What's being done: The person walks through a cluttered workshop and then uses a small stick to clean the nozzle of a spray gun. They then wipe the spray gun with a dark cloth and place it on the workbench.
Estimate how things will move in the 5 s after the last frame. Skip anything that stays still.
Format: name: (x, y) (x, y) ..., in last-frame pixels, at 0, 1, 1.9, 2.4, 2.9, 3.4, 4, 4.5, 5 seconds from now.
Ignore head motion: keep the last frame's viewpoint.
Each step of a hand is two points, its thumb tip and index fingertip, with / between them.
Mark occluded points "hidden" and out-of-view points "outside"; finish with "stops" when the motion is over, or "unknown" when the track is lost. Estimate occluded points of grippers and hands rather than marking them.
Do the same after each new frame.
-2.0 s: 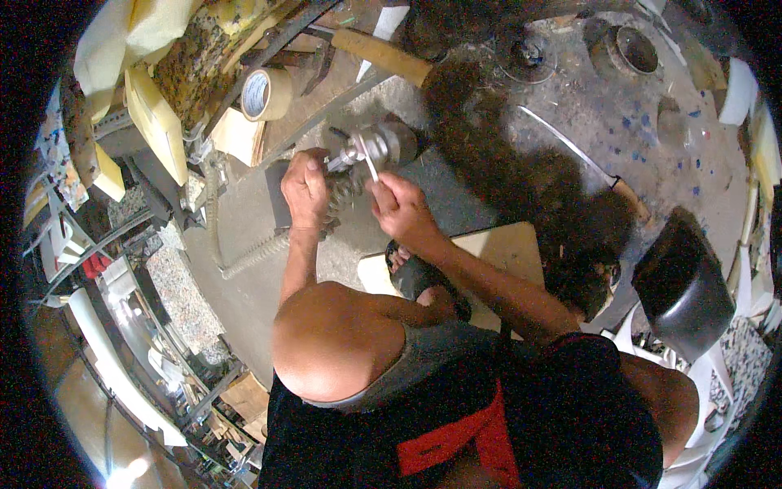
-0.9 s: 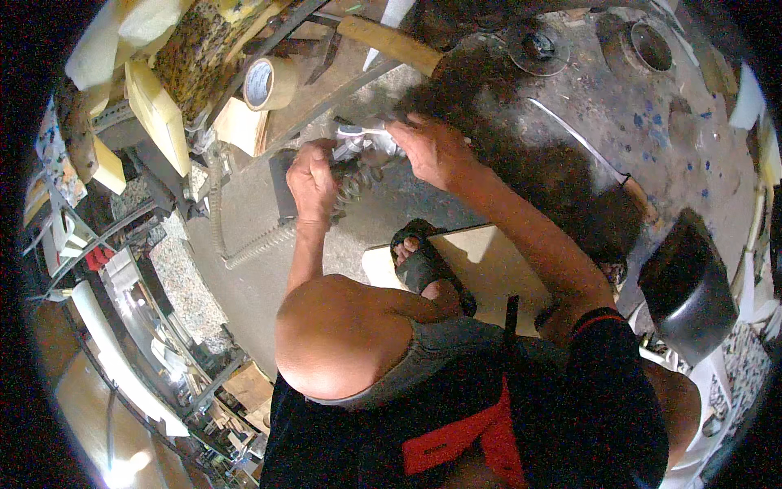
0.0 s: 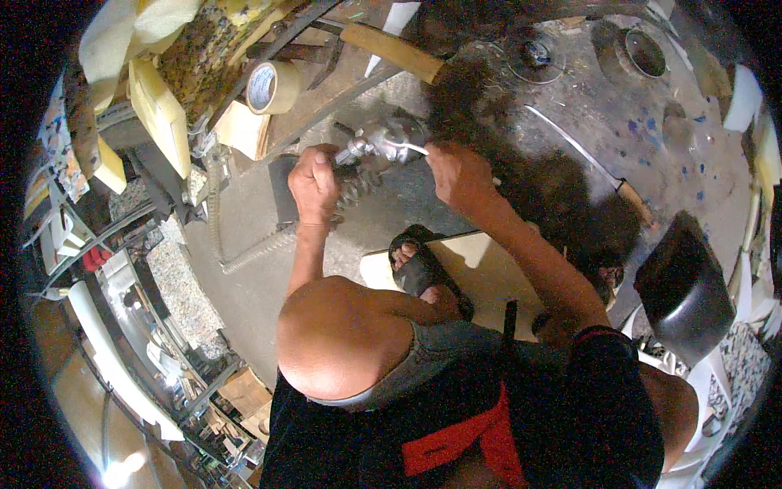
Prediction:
white toothbrush: (422, 149) (426, 142) (424, 139) (416, 163) (602, 120) (648, 57) (656, 97) (385, 159) (388, 161)
right hand: (425, 162)/(424, 156) (432, 154)/(432, 150) (422, 112)/(406, 114) (419, 149)/(405, 154) (602, 136)/(595, 113) (661, 56)/(659, 47) (652, 104)/(650, 99) (391, 161)/(380, 159) (386, 166)/(383, 161)

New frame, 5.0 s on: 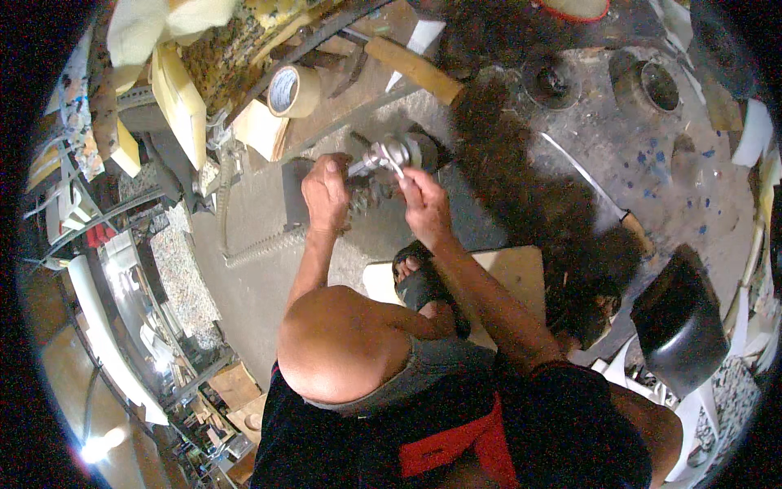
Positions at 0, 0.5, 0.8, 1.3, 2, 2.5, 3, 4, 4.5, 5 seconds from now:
white toothbrush: (401, 175) (395, 193) (396, 186) (399, 184) (402, 168) (431, 176) (425, 157) (430, 189) (410, 186) (420, 178)
right hand: (399, 180)/(396, 175) (397, 188)/(389, 191) (393, 185)/(386, 190) (394, 182)/(389, 186) (409, 182)/(407, 181) (424, 172)/(416, 160) (429, 165)/(422, 151) (433, 192)/(436, 187) (409, 191)/(412, 189) (414, 177)/(419, 173)

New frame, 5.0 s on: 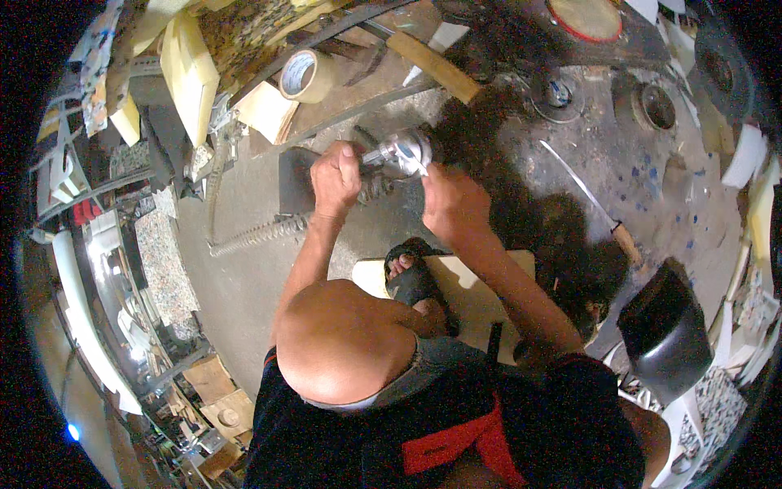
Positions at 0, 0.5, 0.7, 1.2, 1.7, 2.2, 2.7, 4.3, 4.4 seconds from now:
white toothbrush: (426, 174) (413, 164) (412, 180) (412, 168) (403, 179) (400, 188) (426, 167) (432, 169) (417, 164)
right hand: (421, 172)/(425, 168) (417, 174)/(412, 175) (410, 178)/(399, 186) (407, 168)/(399, 176) (402, 174)/(389, 179) (394, 179)/(385, 181) (425, 176)/(427, 172) (424, 164)/(422, 161) (417, 168)/(411, 172)

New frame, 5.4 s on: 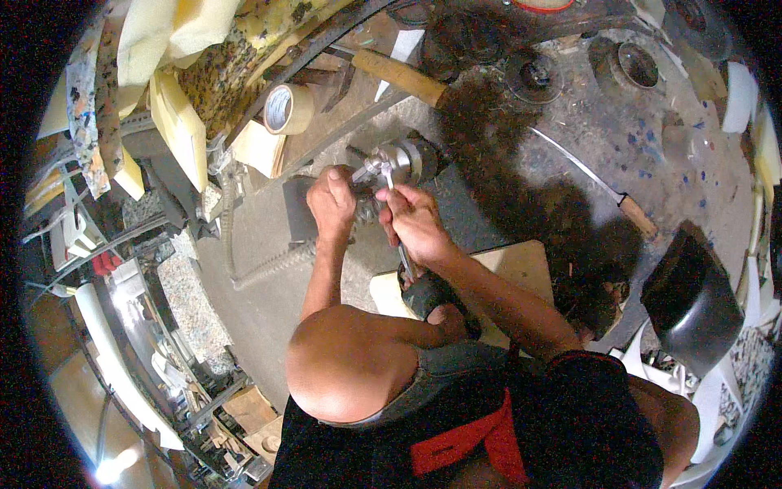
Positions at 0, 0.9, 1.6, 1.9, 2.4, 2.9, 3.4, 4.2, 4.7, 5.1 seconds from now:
white toothbrush: (395, 205) (413, 196) (406, 194) (412, 179) (411, 166) (406, 182) (413, 194) (403, 197) (406, 191) (417, 183)
right hand: (388, 194)/(378, 199) (416, 204)/(413, 196) (405, 194)/(405, 187) (415, 184)/(413, 177) (411, 180)/(404, 166) (405, 178)/(389, 185) (401, 180)/(388, 184) (398, 193)/(385, 196) (406, 209)/(400, 194) (419, 190)/(408, 171)

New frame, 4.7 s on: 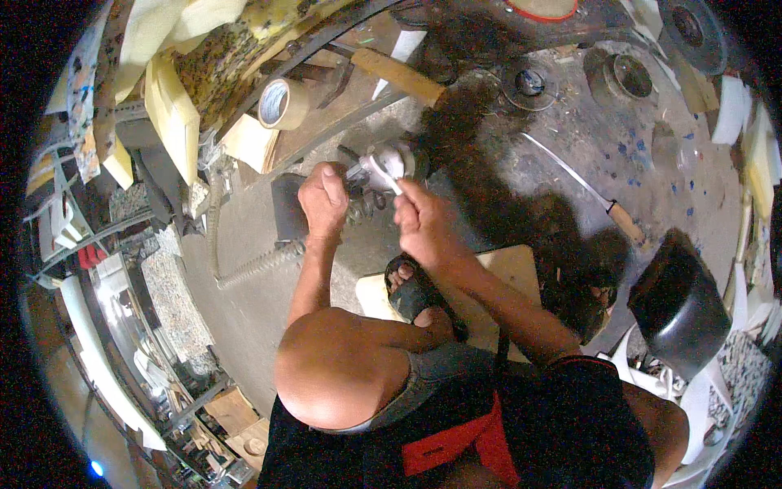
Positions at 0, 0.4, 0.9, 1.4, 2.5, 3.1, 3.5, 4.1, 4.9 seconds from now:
white toothbrush: (398, 191) (410, 184) (404, 155) (420, 163) (389, 203) (380, 199) (407, 172) (412, 162) (398, 180)
right hand: (397, 209)/(392, 194) (411, 190)/(400, 171) (410, 174)/(396, 151) (428, 168)/(423, 160) (380, 191)/(370, 193) (379, 206)/(379, 207) (401, 180)/(407, 177) (409, 163)/(418, 161) (396, 185)/(405, 186)

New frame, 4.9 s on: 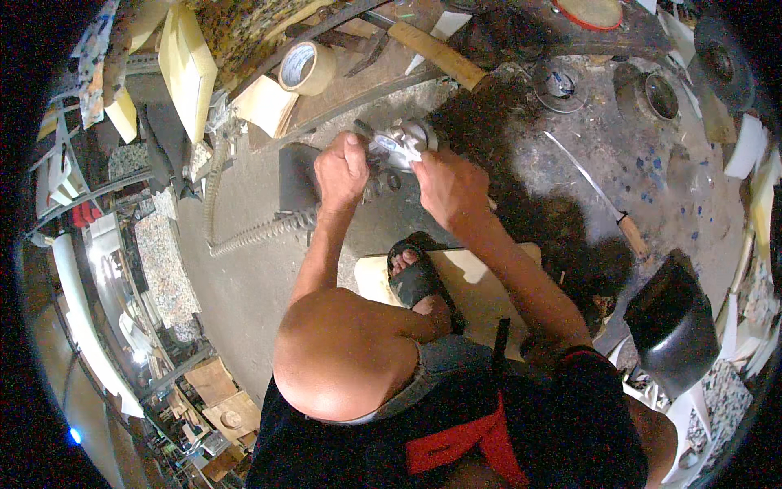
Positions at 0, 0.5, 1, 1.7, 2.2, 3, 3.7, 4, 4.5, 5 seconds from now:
metal spray gun with cup: (402, 143) (398, 147) (403, 144) (397, 144) (407, 142) (420, 152) (419, 144) stops
white toothbrush: (419, 160) (422, 133) (423, 159) (441, 135) (439, 130) (445, 138) (447, 139) stops
left hand: (350, 135)/(357, 146) (352, 136)/(360, 144) (348, 135)/(357, 144) (373, 137)/(366, 137) (414, 149)/(399, 123) (413, 147)/(413, 149) (425, 148)/(411, 136) stops
right hand: (416, 165)/(425, 168) (419, 148)/(432, 154) (424, 158)/(418, 176) (423, 113)/(431, 137) (418, 116)/(431, 140) (433, 125)/(435, 147) (430, 144)/(427, 138) (429, 144)/(426, 140) (430, 135)/(427, 144) (430, 126)/(433, 141)

